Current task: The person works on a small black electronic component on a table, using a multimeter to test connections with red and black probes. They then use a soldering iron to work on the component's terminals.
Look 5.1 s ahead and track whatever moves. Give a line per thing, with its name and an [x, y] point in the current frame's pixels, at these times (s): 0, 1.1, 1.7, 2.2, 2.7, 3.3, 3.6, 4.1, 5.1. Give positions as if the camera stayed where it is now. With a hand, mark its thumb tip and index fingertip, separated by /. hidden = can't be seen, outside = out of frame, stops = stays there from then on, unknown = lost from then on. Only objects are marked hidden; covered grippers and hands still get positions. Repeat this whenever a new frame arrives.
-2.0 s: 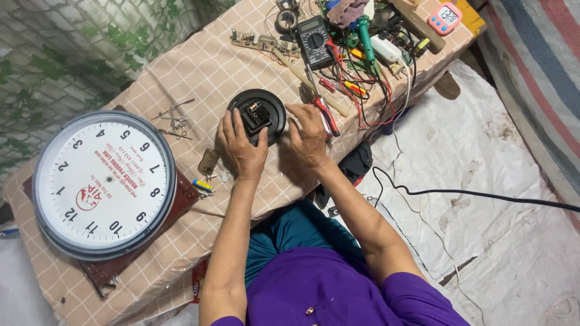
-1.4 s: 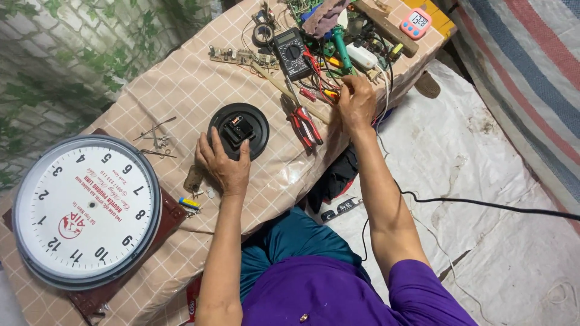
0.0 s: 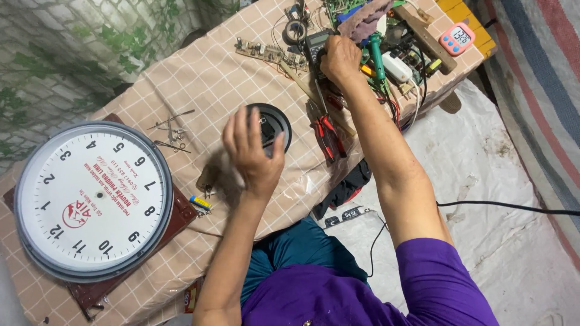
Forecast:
red multimeter probe: hidden hidden hidden hidden hidden hidden hidden [352, 62] [301, 164]
left hand: [281, 131]/[256, 110] [314, 80]/[316, 63] [343, 112]/[337, 87] [312, 204]/[311, 189] [333, 191]/[334, 177] [323, 210]/[325, 197] [314, 211]/[315, 199] [309, 212]/[310, 201] [299, 156]/[302, 146]
right hand: [333, 56]/[331, 54] [333, 59]/[331, 55] [385, 133]/[388, 124] [385, 126]/[397, 115] [357, 132]/[369, 121] [356, 91]/[354, 87] [351, 87]/[352, 85] [357, 78]/[356, 76] [314, 184]/[317, 179]

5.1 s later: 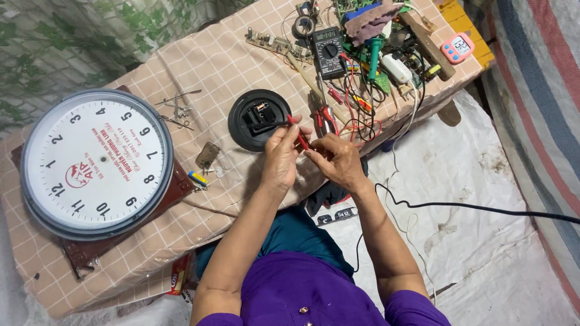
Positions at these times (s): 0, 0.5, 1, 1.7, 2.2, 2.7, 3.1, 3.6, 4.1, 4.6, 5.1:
red multimeter probe: [297, 132] [277, 139] [259, 146] [253, 118] stops
black multimeter probe: [306, 145] [268, 146] [274, 125] stops
left hand: [296, 125]/[300, 117] [293, 167]/[293, 158] [254, 135]/[250, 130] [257, 127]/[249, 112] [260, 126]/[255, 113] stops
right hand: [307, 150]/[311, 147] [274, 155]/[275, 145] [280, 130]/[280, 123] [279, 126]/[279, 120] stops

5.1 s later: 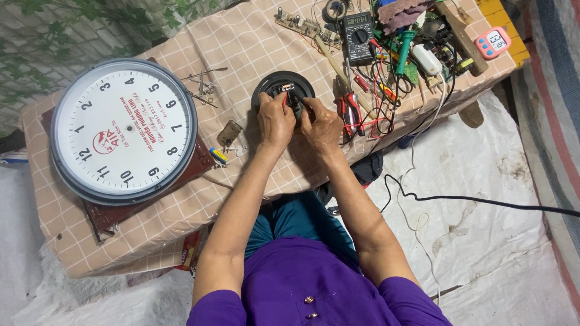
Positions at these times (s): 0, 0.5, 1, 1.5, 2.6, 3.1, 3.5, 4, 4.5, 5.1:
red multimeter probe: [285, 101] [285, 100] [283, 100] [284, 99] [294, 101] [301, 100] [304, 102] [302, 106] [287, 110] [277, 106]
black multimeter probe: [302, 103] [300, 102] [302, 101] [302, 100] [315, 100] [314, 103] [316, 102] [314, 106] [299, 110] [296, 104]
left hand: [286, 108]/[286, 95] [286, 108]/[286, 95] [285, 106]/[285, 94] [285, 105]/[285, 93] [299, 102]/[283, 86] [307, 103]/[289, 83] [308, 107]/[286, 85] [281, 120]/[267, 77] [282, 117]/[255, 88] [284, 111]/[272, 100]
right hand: [307, 109]/[305, 102] [304, 110]/[303, 102] [305, 108]/[304, 100] [305, 108]/[305, 100] [315, 102]/[316, 94] [313, 109]/[315, 98] [316, 110]/[319, 98] [313, 111]/[315, 100] [299, 117]/[300, 105] [297, 110]/[297, 101]

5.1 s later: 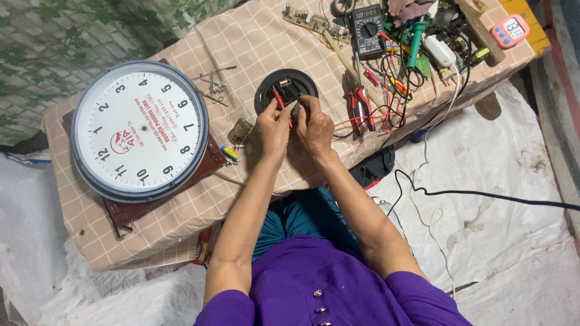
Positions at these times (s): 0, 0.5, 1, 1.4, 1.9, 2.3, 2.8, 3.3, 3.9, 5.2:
red multimeter probe: [281, 103] [279, 96] [281, 96] [280, 93] [280, 91] stops
left hand: [289, 109]/[277, 98] [283, 106]/[277, 87] [282, 108]/[281, 92] [279, 106]/[281, 92] [279, 102]/[279, 88] stops

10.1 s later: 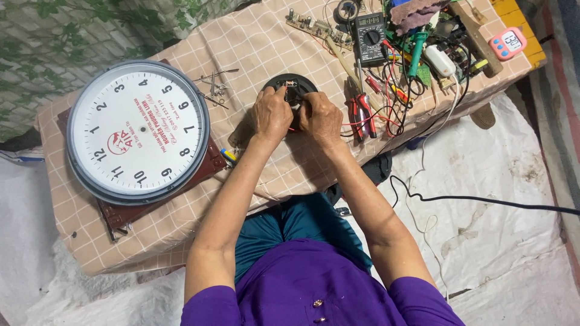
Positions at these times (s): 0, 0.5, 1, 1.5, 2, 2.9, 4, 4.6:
red multimeter probe: [284, 89] [281, 97] [295, 108] [307, 111] [298, 107] [292, 104] [292, 103] [295, 95]
black multimeter probe: [301, 95] [304, 100] [293, 107] [298, 114] [303, 106] [296, 102] [296, 102] [297, 92]
left hand: [282, 102]/[284, 88] [285, 107]/[280, 87] [296, 122]/[272, 100] [285, 125]/[277, 99] [290, 108]/[272, 72] [292, 109]/[265, 75] [294, 109]/[278, 83] [297, 107]/[278, 82]
right hand: [305, 105]/[306, 98] [312, 111]/[310, 103] [296, 123]/[300, 106] [307, 119]/[309, 106] [299, 116]/[302, 101] [295, 114]/[295, 99] [296, 113]/[295, 99] [296, 104]/[294, 87]

